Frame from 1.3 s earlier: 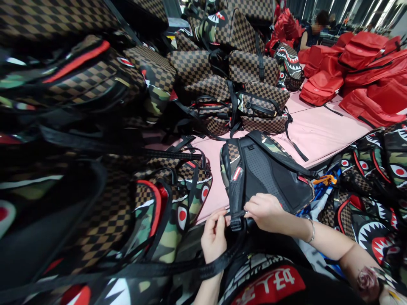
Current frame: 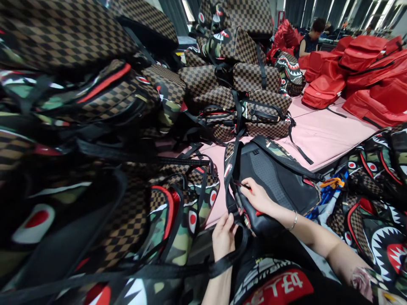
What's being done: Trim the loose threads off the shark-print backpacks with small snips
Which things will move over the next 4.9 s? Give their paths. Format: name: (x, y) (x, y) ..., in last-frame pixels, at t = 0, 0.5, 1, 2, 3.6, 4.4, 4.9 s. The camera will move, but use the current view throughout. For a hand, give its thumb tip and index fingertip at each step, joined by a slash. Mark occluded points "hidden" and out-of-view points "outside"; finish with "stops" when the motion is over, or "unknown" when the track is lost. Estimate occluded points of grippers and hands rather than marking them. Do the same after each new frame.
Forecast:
small red-handled thread snips: (243, 186) (243, 204) (243, 206) (244, 206) (242, 208) (232, 221) (259, 214)
right hand: (241, 190)/(240, 187) (245, 206)/(243, 204) (244, 208)/(243, 206) (244, 208)/(242, 207) (242, 209)/(242, 210) (234, 222)/(227, 220) (254, 222)/(255, 208)

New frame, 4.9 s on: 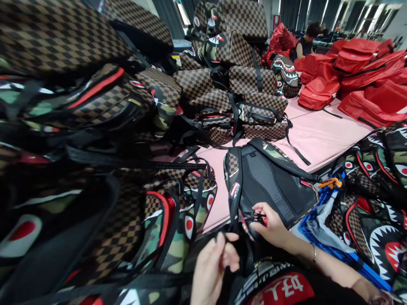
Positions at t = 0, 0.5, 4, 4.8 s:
small red-handled thread snips: (257, 218) (254, 226) (271, 216) (255, 220)
left hand: (220, 237)/(229, 240) (239, 238)/(243, 231) (243, 222)/(240, 219) (244, 229)/(243, 225)
right hand: (252, 226)/(252, 211) (252, 230)/(252, 228) (262, 224)/(259, 217) (258, 219)/(254, 218)

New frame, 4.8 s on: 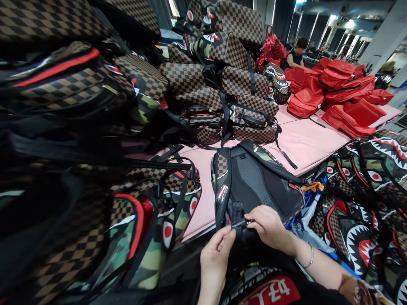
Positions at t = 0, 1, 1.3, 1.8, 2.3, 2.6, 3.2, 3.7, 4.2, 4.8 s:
checkered camo backpack with black padded back: (254, 191) (255, 193) (251, 193) (248, 191) (246, 189) (245, 187) (243, 187) stops
small red-handled thread snips: (245, 223) (238, 183) (229, 176) (222, 176) (222, 174) (222, 174) (223, 172) (221, 174) (222, 177) (221, 178)
left hand: (234, 233)/(232, 229) (219, 200)/(220, 198) (213, 199)/(216, 198) (208, 197)/(214, 197) (206, 195)/(212, 199) stops
right hand: (249, 223)/(245, 221) (241, 186)/(239, 183) (231, 177)/(229, 174) (226, 178)/(223, 176) (225, 175)/(222, 174) (225, 176)/(222, 174) (226, 172)/(222, 172) (224, 175)/(220, 174) (225, 177)/(221, 176) (224, 177)/(221, 179)

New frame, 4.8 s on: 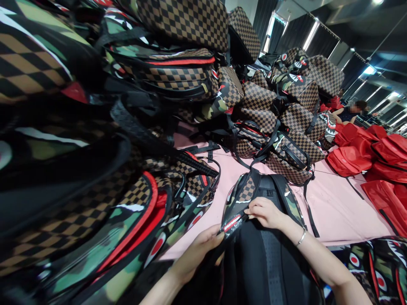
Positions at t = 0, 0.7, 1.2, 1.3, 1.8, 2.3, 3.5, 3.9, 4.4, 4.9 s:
checkered camo backpack with black padded back: (270, 249) (270, 253) (271, 254) (271, 254) (271, 255) (271, 261) (270, 263) (268, 264) (275, 262) (273, 263)
small red-handled thread snips: (247, 215) (249, 213) (246, 217) (246, 217) (244, 222) (243, 222) (258, 228) (257, 231) (260, 287) outside
left hand: (228, 234)/(230, 241) (231, 233)/(232, 237) (233, 235)/(234, 237) (233, 235)/(234, 236) (235, 239)/(238, 236) (237, 244)/(238, 234) (248, 261)/(243, 241) (248, 262)/(242, 242) (246, 262)/(241, 248) (238, 255)/(235, 243)
right hand: (250, 217)/(245, 216) (254, 217)/(249, 213) (250, 221)/(245, 216) (249, 221)/(244, 216) (245, 223)/(239, 221) (249, 222)/(243, 220) (253, 229)/(255, 227) (257, 236)/(253, 234) (255, 287)/(252, 295) outside

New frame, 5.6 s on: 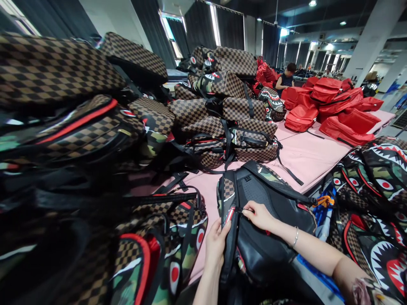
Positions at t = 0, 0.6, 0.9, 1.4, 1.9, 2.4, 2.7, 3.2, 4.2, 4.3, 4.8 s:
small red-handled thread snips: (245, 211) (244, 206) (239, 204) (235, 198) (231, 202) (228, 207) (233, 199) (232, 199) (230, 202) (229, 203) (227, 208)
right hand: (245, 212)/(244, 213) (246, 206)/(245, 208) (242, 204)/(240, 205) (238, 200)/(238, 201) (232, 207)/(231, 206) (230, 208)/(230, 207) (235, 199)/(236, 199) (234, 201)/(236, 200) (232, 204)/(233, 203) (231, 205)/(232, 205) (229, 211)/(229, 209)

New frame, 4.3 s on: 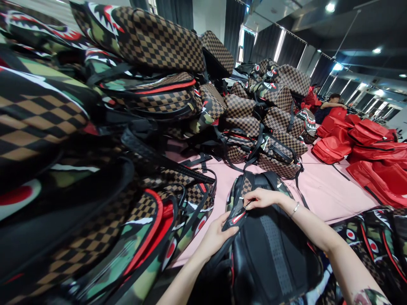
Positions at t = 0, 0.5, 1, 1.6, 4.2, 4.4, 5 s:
checkered camo backpack with black padded back: (271, 238) (272, 241) (271, 241) (273, 240) (255, 242) stops
small red-handled thread snips: (245, 206) (242, 211) (254, 223) (256, 225) (277, 271) (278, 278) (277, 269)
left hand: (239, 228)/(239, 213) (240, 228)/(240, 213) (245, 231)/(246, 215) (252, 231)/(251, 213) (242, 257)/(236, 242) (262, 269)/(253, 257) (258, 269)/(253, 270)
right hand: (247, 210)/(246, 209) (243, 215)/(243, 213) (259, 230)/(257, 224) (259, 232)/(256, 222) (260, 290)/(262, 273) (259, 294)/(262, 277) (278, 277)/(279, 271)

